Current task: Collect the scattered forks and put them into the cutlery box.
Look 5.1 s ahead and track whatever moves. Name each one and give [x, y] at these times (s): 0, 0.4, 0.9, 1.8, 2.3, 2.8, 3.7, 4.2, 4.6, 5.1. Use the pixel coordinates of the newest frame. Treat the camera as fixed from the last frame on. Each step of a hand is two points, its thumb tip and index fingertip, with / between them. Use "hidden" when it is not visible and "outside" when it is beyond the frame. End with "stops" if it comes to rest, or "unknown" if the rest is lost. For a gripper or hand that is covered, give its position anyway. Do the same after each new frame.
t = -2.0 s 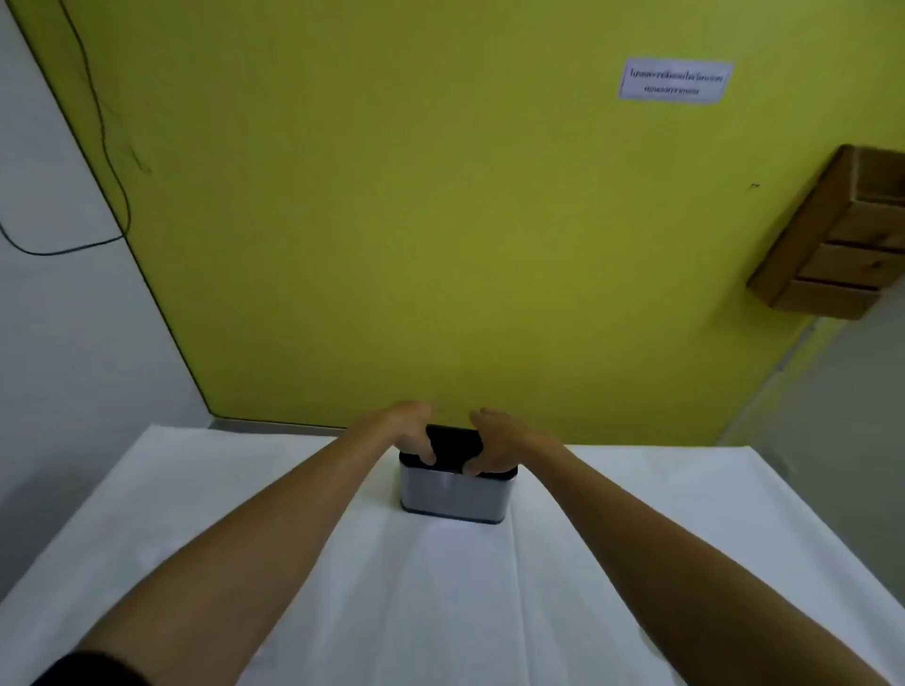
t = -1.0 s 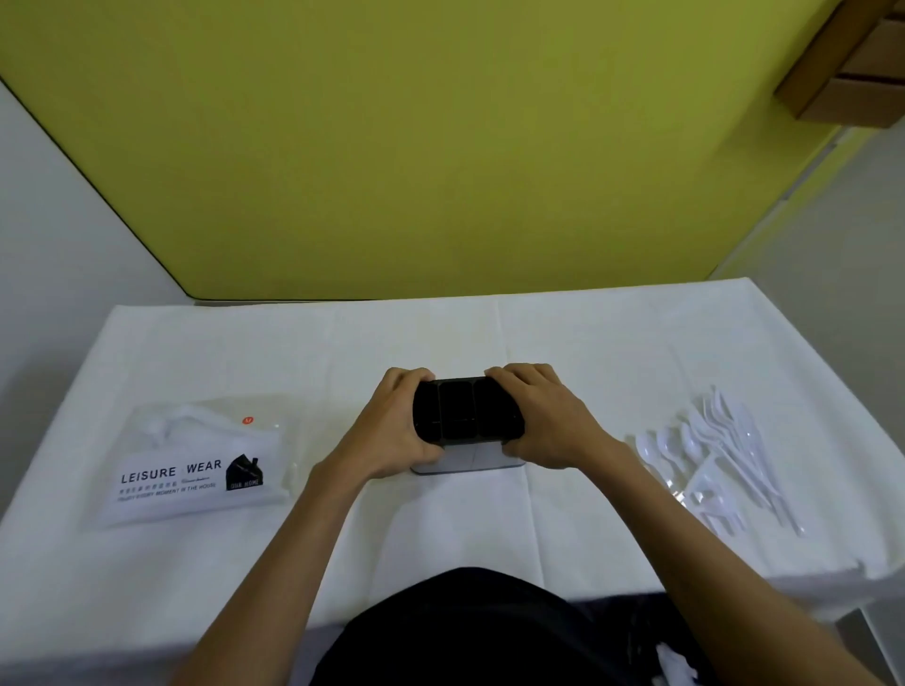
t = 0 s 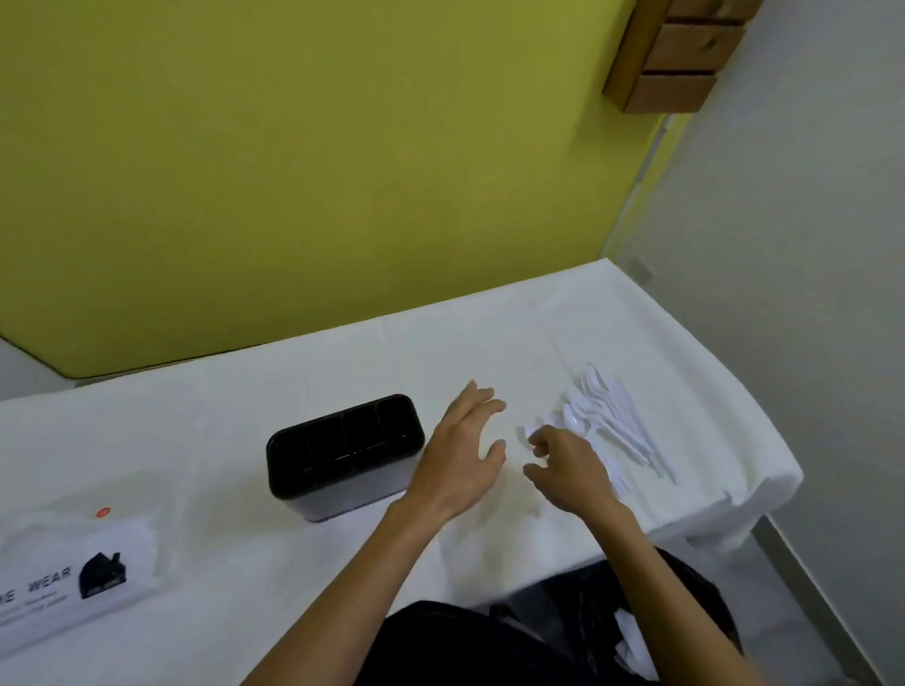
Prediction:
bunch of white plastic spoons: [554, 429] [554, 429] [563, 438] [509, 432] [521, 435] [524, 430] [494, 389] [286, 418] [275, 447] [285, 458]
left hand: [500, 437]/[503, 399] [535, 468]/[541, 447] [554, 453]/[563, 445] [493, 418]/[499, 408] [537, 392]/[535, 407] [563, 380]/[546, 400] [490, 318]/[493, 352] [214, 343]/[257, 373] [270, 407]/[284, 436] [371, 410]/[372, 392]
right hand: [527, 464]/[534, 439] [581, 465]/[599, 463] [634, 464]/[637, 456] [584, 455]/[599, 462] [553, 428]/[558, 421] [561, 408]/[574, 414] [544, 404]/[522, 417] [402, 419]/[374, 398] [366, 442]/[368, 408] [415, 429]/[403, 401]

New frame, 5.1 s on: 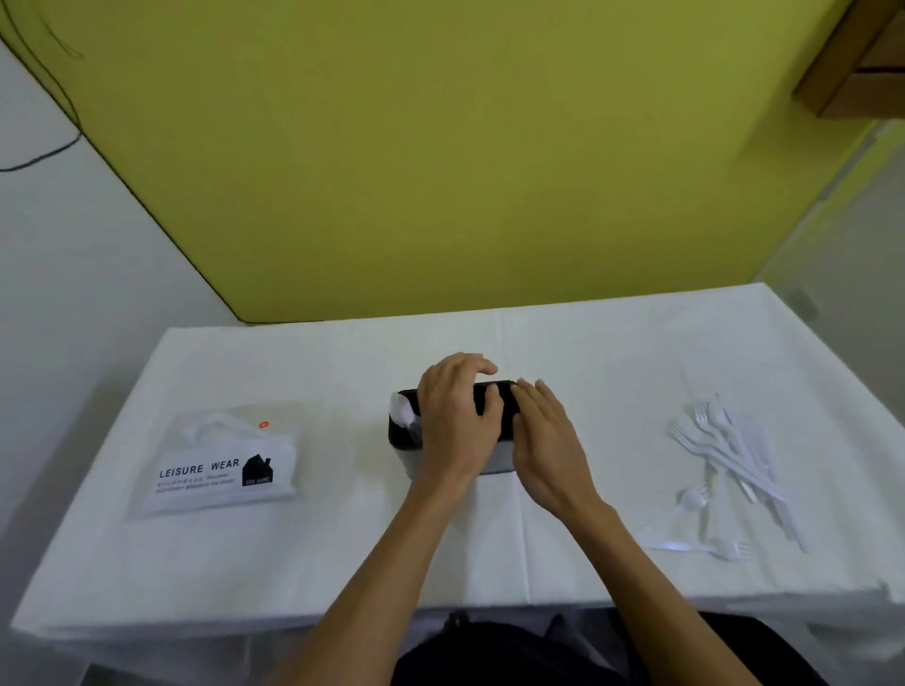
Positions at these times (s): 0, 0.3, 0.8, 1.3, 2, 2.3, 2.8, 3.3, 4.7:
bunch of white plastic forks: [723, 458] [723, 458] [723, 458] [723, 458] [723, 458] [723, 458] [723, 458] [723, 458] [634, 460]
left hand: [487, 388]/[492, 371] [629, 441]/[646, 437] [663, 474]/[681, 474] [668, 436]/[631, 429] [646, 425]/[636, 424] [623, 410]/[634, 407] [670, 460]/[637, 435] [634, 418]/[641, 424] [662, 396]/[653, 416]
right hand: [523, 415]/[515, 388] [654, 504]/[638, 496] [656, 521]/[670, 532] [661, 498]/[670, 485] [657, 486]/[656, 482] [648, 481]/[682, 508] [659, 498]/[684, 509] [708, 480]/[735, 484] [697, 434]/[697, 448]

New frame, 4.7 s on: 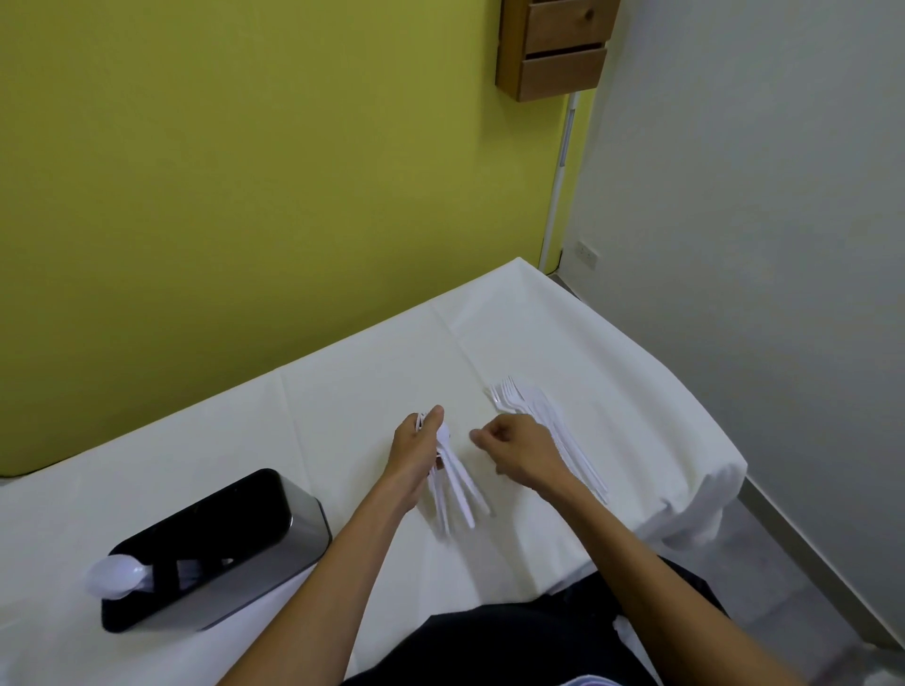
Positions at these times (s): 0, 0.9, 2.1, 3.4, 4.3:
bunch of white plastic forks: [451, 474] [426, 479] [420, 483] [437, 480] [361, 432]
left hand: [438, 408]/[443, 429] [406, 403]/[421, 430] [408, 400]/[430, 422] [437, 422]/[435, 435] [293, 371]/[318, 408]
right hand: [476, 434]/[484, 446] [511, 446]/[513, 451] [508, 446]/[510, 453] [518, 451]/[526, 454] [388, 456]/[369, 457]

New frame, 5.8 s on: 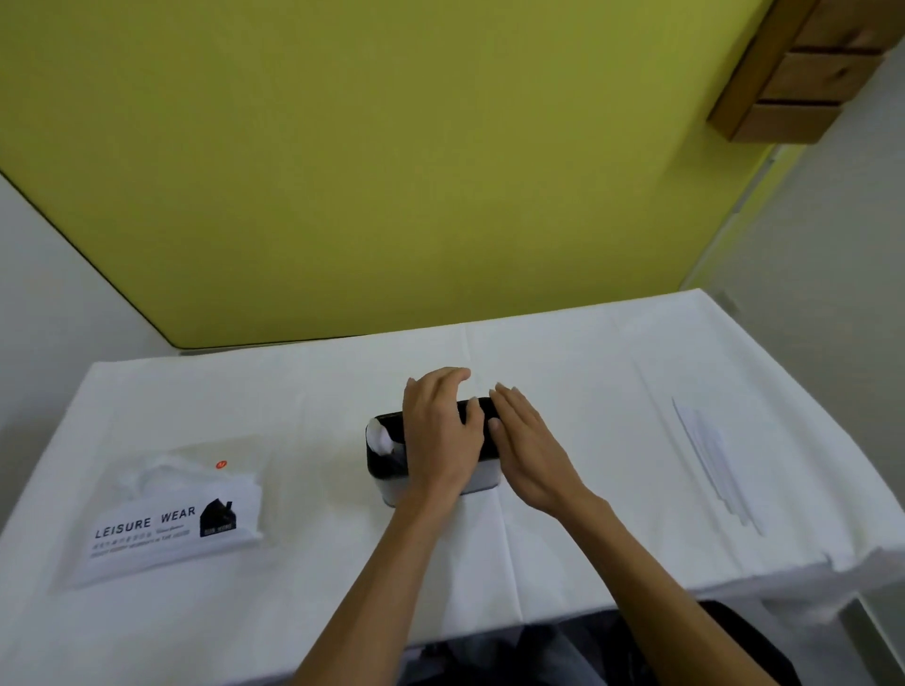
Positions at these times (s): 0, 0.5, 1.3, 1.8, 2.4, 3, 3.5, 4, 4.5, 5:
bunch of white plastic knives: [718, 464] [718, 464] [633, 447] [589, 462] [578, 412] [594, 391] [589, 378] [587, 384] [502, 352] [445, 374]
left hand: [467, 400]/[467, 375] [639, 436]/[646, 428] [654, 417]/[643, 433] [595, 413]/[604, 418] [590, 391]/[603, 401] [608, 344]/[628, 361] [623, 330]/[639, 369] [635, 372]/[618, 387] [549, 341]/[533, 375] [472, 346]/[471, 388]
right hand: [497, 419]/[497, 388] [681, 465]/[686, 446] [665, 465]/[665, 464] [683, 471]/[695, 474] [640, 438]/[646, 440] [686, 409]/[644, 414] [680, 393]/[632, 408] [721, 357]/[696, 348] [615, 339]/[585, 332] [502, 423]/[489, 391]

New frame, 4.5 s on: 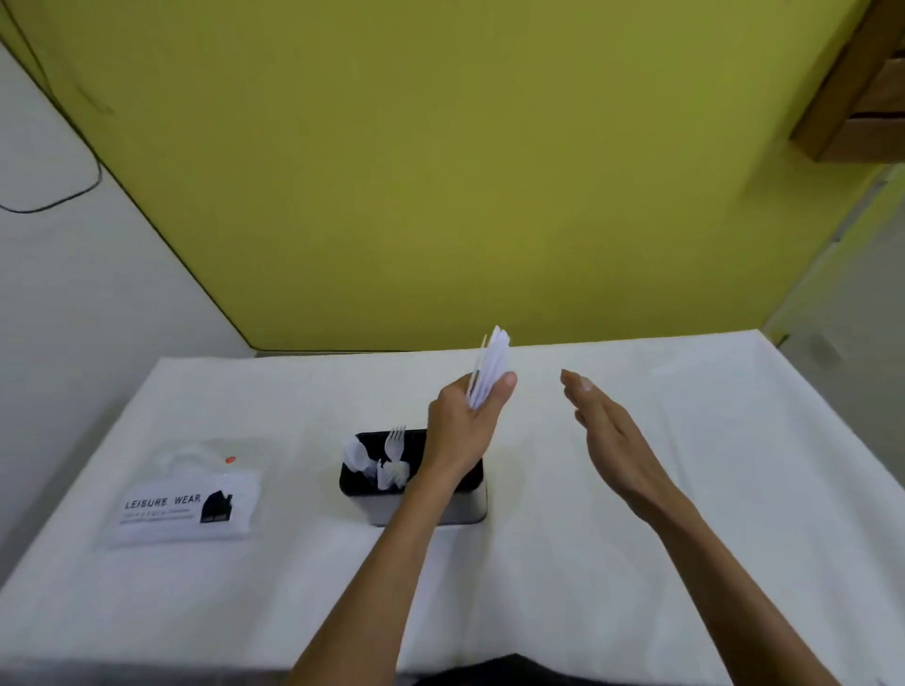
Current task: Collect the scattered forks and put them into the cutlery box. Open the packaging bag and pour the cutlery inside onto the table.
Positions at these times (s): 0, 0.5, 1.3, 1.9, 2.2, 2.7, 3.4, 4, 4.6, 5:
bunch of white plastic knives: [482, 382] [418, 399] [423, 433] stops
clear printed packaging bag of cutlery: [188, 494] [188, 494] [188, 494] [188, 494] [188, 494] [225, 490] [266, 383] [485, 310] [610, 457] [616, 485]
left hand: [512, 376]/[493, 410] [434, 375]/[430, 417] [442, 392]/[430, 375] [270, 411]/[274, 402] [202, 515]/[209, 506] [170, 522]/[200, 534] [161, 416]/[221, 418] [414, 327]/[431, 322] [585, 450]/[575, 439] [567, 453]/[548, 407]
right hand: [579, 379]/[561, 368] [468, 457]/[462, 422] [474, 458]/[455, 430] [351, 404]/[337, 364] [254, 462]/[256, 433] [218, 502]/[232, 505] [236, 432]/[209, 437] [478, 392]/[480, 385] [695, 536]/[712, 509] [729, 538]/[754, 517]

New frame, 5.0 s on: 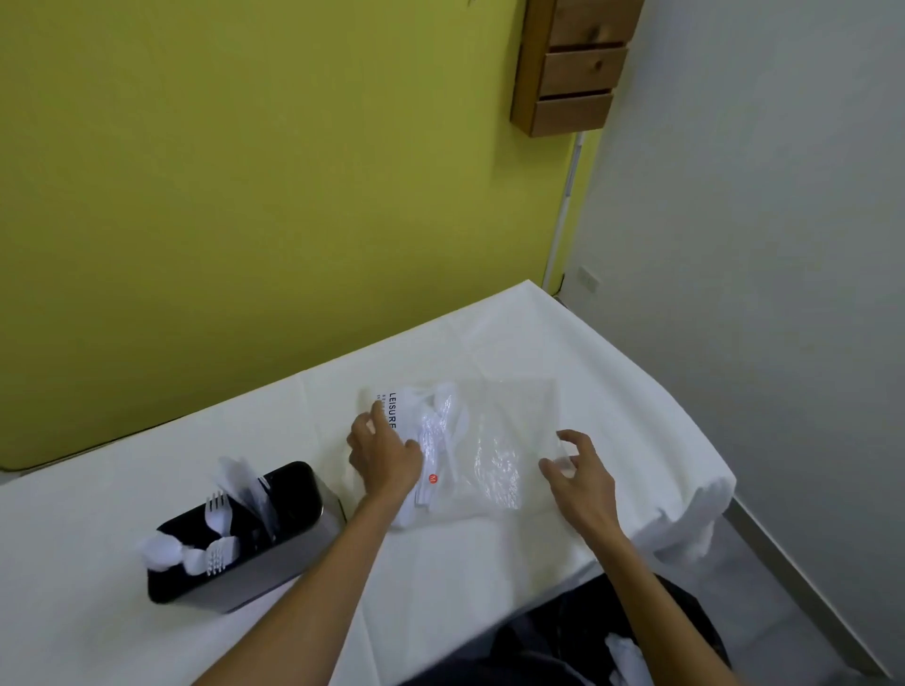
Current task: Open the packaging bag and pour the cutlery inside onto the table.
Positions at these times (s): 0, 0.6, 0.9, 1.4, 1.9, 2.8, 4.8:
clear printed packaging bag of cutlery: [467, 450] [455, 451] [463, 451] [481, 455] [484, 456] [493, 447] [509, 452]
left hand: [407, 443]/[379, 407] [550, 479]/[551, 459] [583, 479]/[596, 469] [577, 417]/[581, 418] [569, 363]/[550, 354] [557, 384]/[542, 389] [461, 403]/[458, 415]
right hand: [544, 458]/[557, 433] [585, 499]/[589, 494] [593, 500]/[609, 486] [601, 505]/[617, 492] [591, 514]/[591, 504] [612, 433]/[610, 434] [465, 429]/[456, 433]

